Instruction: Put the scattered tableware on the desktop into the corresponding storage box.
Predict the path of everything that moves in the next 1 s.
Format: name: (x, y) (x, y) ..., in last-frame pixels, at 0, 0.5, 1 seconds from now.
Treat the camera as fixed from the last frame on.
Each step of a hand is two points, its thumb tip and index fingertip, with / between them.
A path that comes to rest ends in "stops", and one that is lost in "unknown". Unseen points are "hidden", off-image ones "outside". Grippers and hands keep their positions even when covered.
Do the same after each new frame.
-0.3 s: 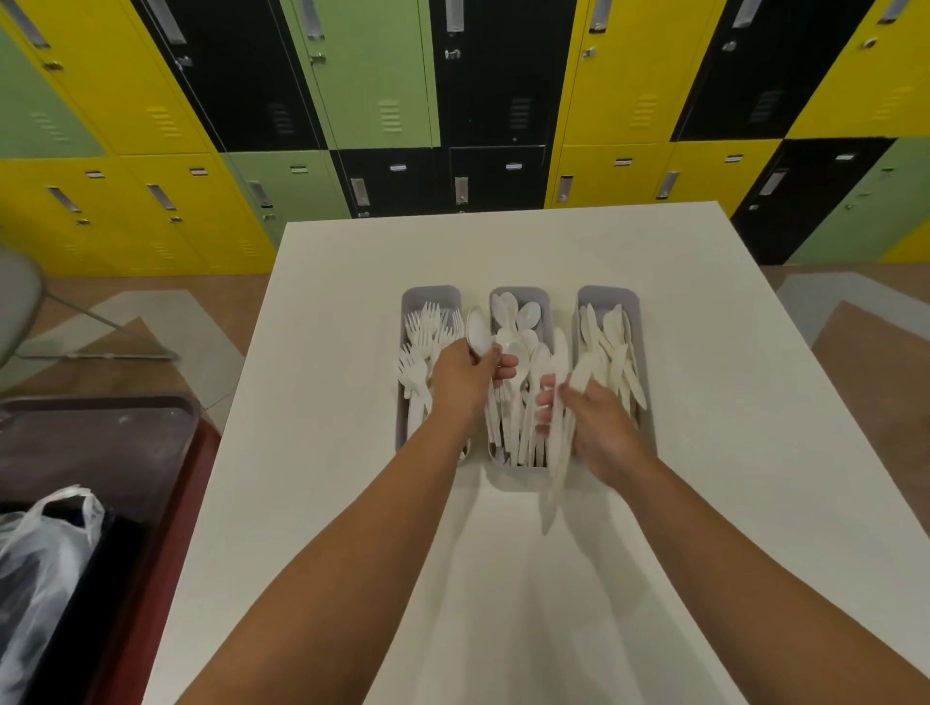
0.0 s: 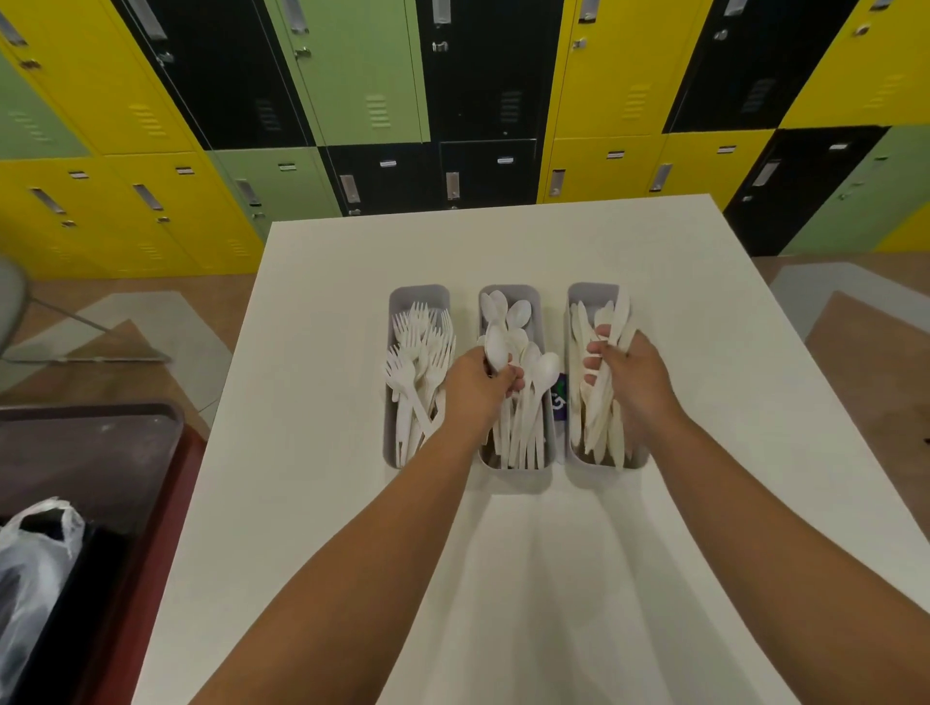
white plastic spoon: (498, 369) (511, 385) (500, 387)
left hand: (509, 367)/(510, 363) (513, 390)/(509, 373) (466, 394)/(445, 365)
right hand: (604, 346)/(594, 329) (621, 380)/(626, 344) (655, 406)/(647, 373)

